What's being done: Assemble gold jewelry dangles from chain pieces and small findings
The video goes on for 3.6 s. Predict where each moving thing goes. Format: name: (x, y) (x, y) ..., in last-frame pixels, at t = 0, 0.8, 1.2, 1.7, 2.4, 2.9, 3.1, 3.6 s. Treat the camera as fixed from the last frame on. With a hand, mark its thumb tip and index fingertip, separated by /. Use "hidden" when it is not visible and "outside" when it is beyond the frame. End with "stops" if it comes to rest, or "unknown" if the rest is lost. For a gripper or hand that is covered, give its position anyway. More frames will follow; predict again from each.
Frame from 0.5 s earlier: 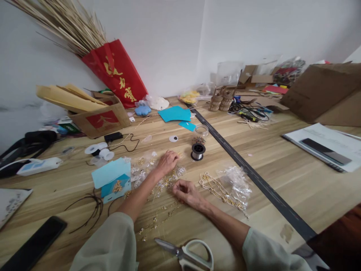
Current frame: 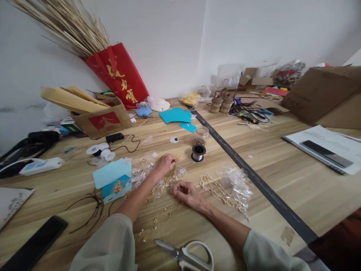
small gold finding: (177, 160) (170, 168) (166, 189) (164, 192) (158, 207) (164, 206) stops
left hand: (175, 163)/(178, 164) (169, 168)/(170, 171) (166, 195)/(167, 199) (164, 196)/(167, 198) (159, 209)/(159, 210) (164, 210)/(164, 207) (165, 207)/(166, 205) (165, 210)/(165, 209)
right hand: (173, 192)/(175, 194) (175, 189)/(177, 191) (176, 189)/(180, 191) (174, 193)/(177, 193) (173, 196)/(176, 198) (171, 207)/(173, 210) (171, 208)/(172, 212) (170, 212)/(169, 214)

